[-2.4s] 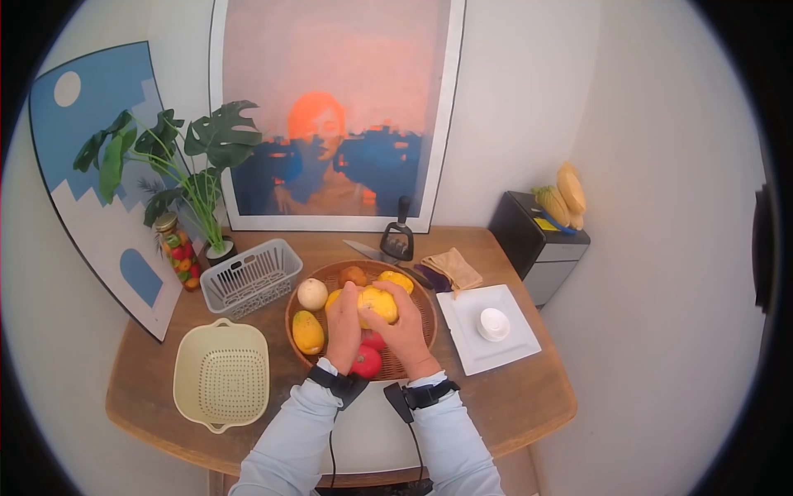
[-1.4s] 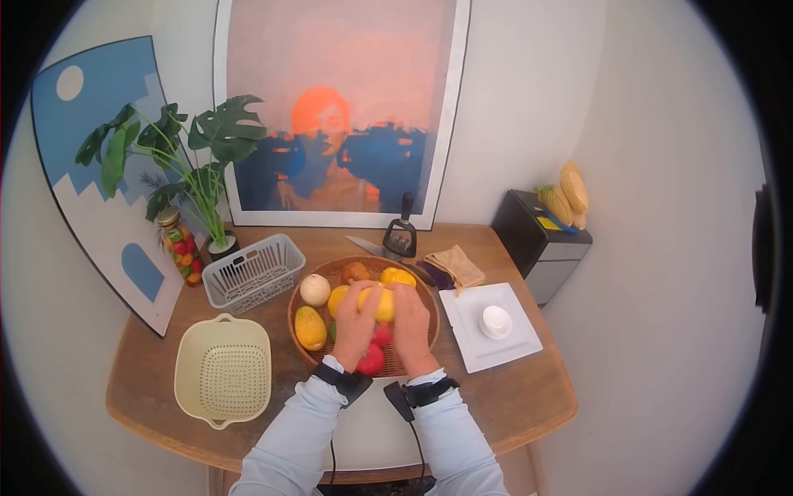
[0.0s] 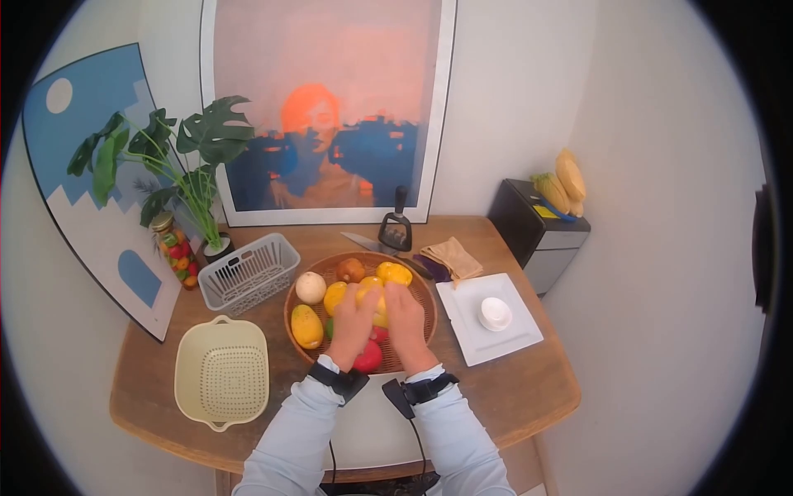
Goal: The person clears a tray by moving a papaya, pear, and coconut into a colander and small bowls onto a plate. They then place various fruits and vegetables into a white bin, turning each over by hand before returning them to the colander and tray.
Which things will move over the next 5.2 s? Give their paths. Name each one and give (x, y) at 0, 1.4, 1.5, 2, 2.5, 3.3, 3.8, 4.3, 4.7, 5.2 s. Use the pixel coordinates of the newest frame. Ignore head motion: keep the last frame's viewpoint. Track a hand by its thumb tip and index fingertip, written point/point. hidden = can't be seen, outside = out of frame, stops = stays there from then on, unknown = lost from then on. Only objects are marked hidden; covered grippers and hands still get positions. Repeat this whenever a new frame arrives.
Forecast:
yellow papaya: (374, 308) (366, 295) (370, 305) (363, 307) (377, 309) (376, 303) (372, 301) (361, 297) (368, 296) (360, 295)
left hand: (371, 287)/(375, 293) (346, 278)/(366, 271) (357, 282)/(374, 275) (352, 285)/(371, 289) (365, 292)/(370, 294) (368, 286)/(373, 293) (360, 284)/(367, 290) (337, 282)/(351, 284) (348, 280)/(357, 278) (339, 278)/(363, 286)
right hand: (383, 292)/(383, 286) (358, 302)/(378, 281) (367, 298)/(381, 282) (380, 295)/(375, 283) (388, 292)/(382, 288) (394, 290)/(389, 285) (387, 292)/(385, 285) (380, 292)/(373, 278) stops

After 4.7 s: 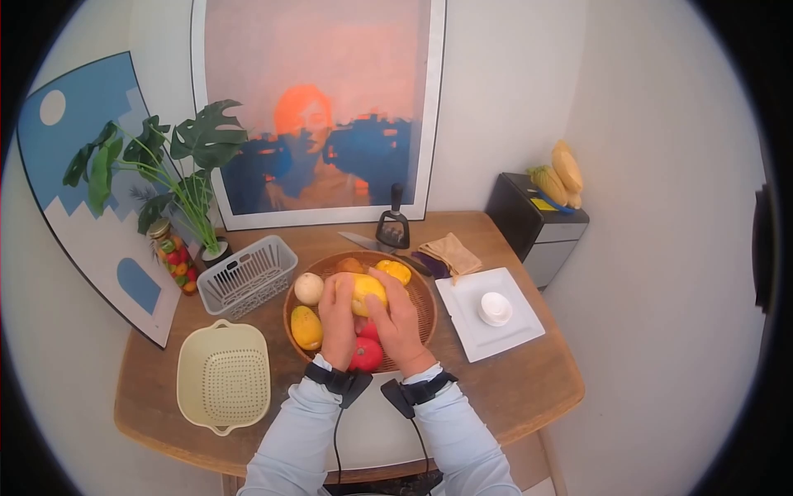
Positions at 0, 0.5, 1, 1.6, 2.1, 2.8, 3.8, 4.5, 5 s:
yellow papaya: (365, 295) (358, 294) (362, 296) (369, 299) (376, 298) (382, 297) (369, 294) (378, 295) (381, 300)
left hand: (344, 280)/(354, 278) (336, 278)/(360, 286) (339, 282)/(358, 282) (354, 284)/(361, 281) (370, 288)/(372, 281) (363, 287)/(374, 285) (362, 287)/(366, 281) (357, 283)/(371, 287) (363, 285)/(376, 287)
right hand: (373, 295)/(376, 274) (378, 293)/(372, 279) (374, 294)/(374, 277) (383, 290)/(380, 280) (391, 286)/(385, 284) (390, 287)/(391, 278) (380, 288)/(385, 277) (390, 286)/(388, 276) (395, 285)/(391, 282)

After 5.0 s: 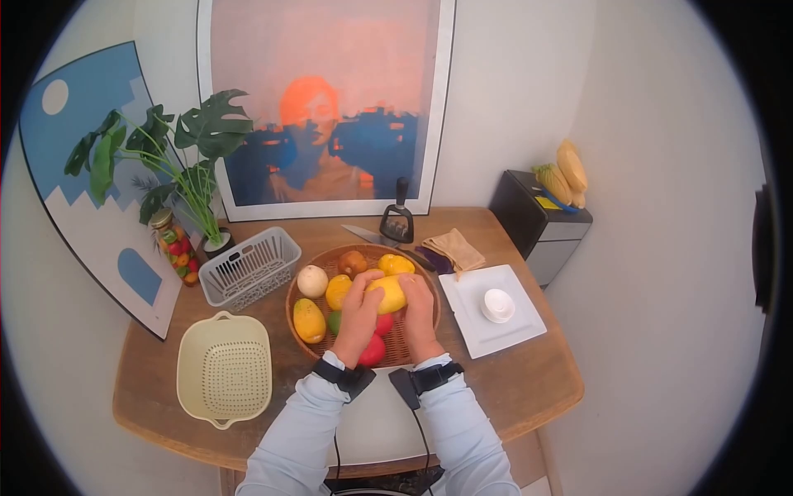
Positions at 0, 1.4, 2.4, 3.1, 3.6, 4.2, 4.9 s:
yellow papaya: (387, 294) (370, 285) (379, 297) (381, 311) (382, 302) (387, 302) (387, 294)
left hand: (369, 279)/(381, 281) (346, 273)/(364, 268) (359, 282)/(370, 284) (366, 282)/(375, 279) (366, 274)/(388, 277) (369, 279)/(397, 283) (363, 274)/(389, 278)
right hand: (401, 279)/(396, 276) (376, 289)/(385, 277) (381, 285)/(382, 282) (377, 295)/(379, 283) (383, 289)/(389, 277) (396, 281)/(396, 271) (382, 289)/(394, 265)

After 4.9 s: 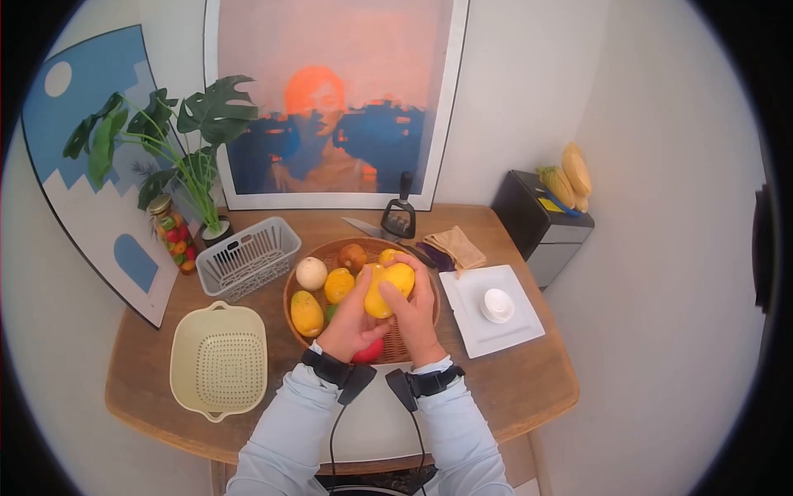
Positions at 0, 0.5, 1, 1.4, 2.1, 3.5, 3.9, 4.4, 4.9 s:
left hand: (366, 268)/(391, 274) (373, 272)/(399, 279) (380, 277)/(401, 280) (375, 272)/(398, 281) (376, 272)/(400, 280) (378, 274)/(400, 285) (365, 273)/(385, 278) (371, 276)/(375, 271) (362, 270)/(374, 278)
right hand: (385, 285)/(397, 261) (397, 276)/(401, 264) (401, 276)/(406, 263) (397, 275)/(406, 259) (397, 277)/(405, 257) (393, 280)/(404, 261) (384, 281)/(403, 261) (386, 278)/(388, 271) (373, 285)/(384, 270)

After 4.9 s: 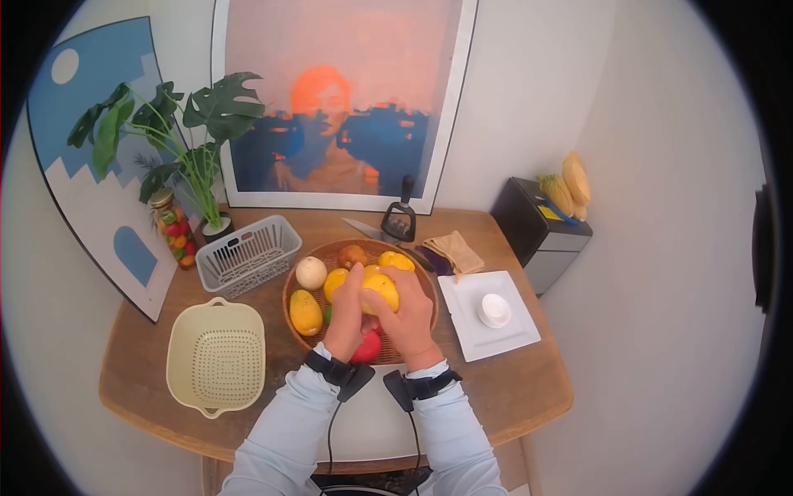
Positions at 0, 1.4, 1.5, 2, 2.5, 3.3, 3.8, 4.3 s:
yellow papaya: (378, 294) (399, 303) (401, 297) (380, 406) (376, 418) (386, 426) (390, 425) (400, 377)
left hand: (364, 271)/(375, 280) (402, 296)/(403, 289) (401, 294)/(398, 285) (371, 431)/(373, 408) (370, 436)/(364, 417) (359, 426)/(357, 406) (361, 429)/(359, 407) (353, 414)/(353, 387)
right hand: (375, 286)/(386, 272) (404, 280)/(411, 282) (404, 279)/(412, 279) (378, 435)/(375, 402) (386, 431)/(381, 409) (377, 436)/(368, 403) (398, 441)/(386, 415) (390, 390)/(397, 355)

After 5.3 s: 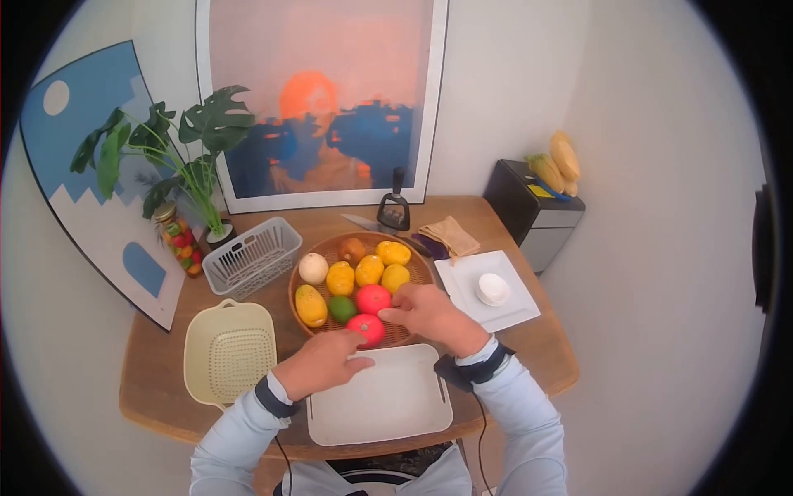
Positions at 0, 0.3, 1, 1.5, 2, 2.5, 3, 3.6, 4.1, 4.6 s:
small white bowl: (492, 288) (492, 288) (491, 285) (466, 290) (366, 392) (361, 394) (379, 391) (394, 384) (402, 354) (466, 318)
left hand: (369, 363)/(367, 342) (353, 307)/(349, 303) (338, 366)/(332, 354) (340, 366)/(334, 357) (347, 373)/(341, 359) (357, 374)/(350, 362) (404, 308)/(405, 311) (397, 351)/(392, 345) (392, 345)/(389, 344) (383, 395)/(385, 376)
right hand: (382, 315)/(399, 307) (364, 307)/(377, 304) (476, 304)/(493, 273) (454, 316)/(465, 278) (389, 421)/(361, 388) (378, 413)/(368, 382) (384, 387)/(392, 375) (406, 377)/(416, 376) (416, 357)/(421, 364) (476, 324)/(478, 332)

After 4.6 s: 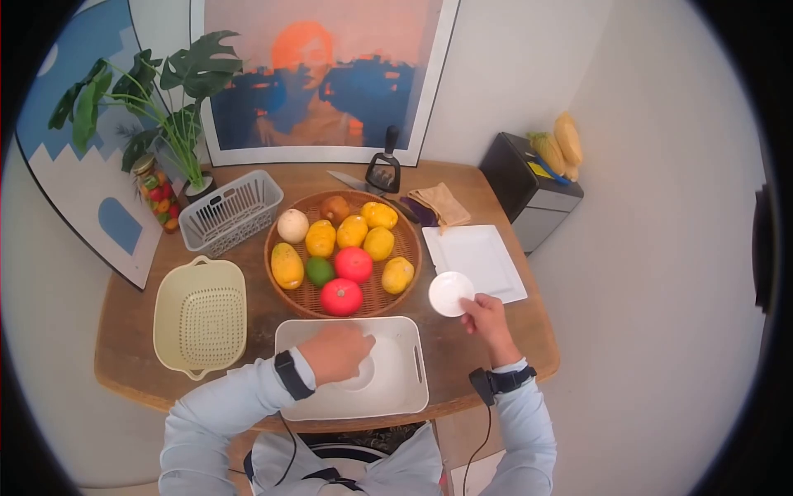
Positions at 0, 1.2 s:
left hand: (356, 370)/(360, 349) (339, 356)/(339, 355)
right hand: (461, 300)/(463, 310) (469, 286)/(470, 297)

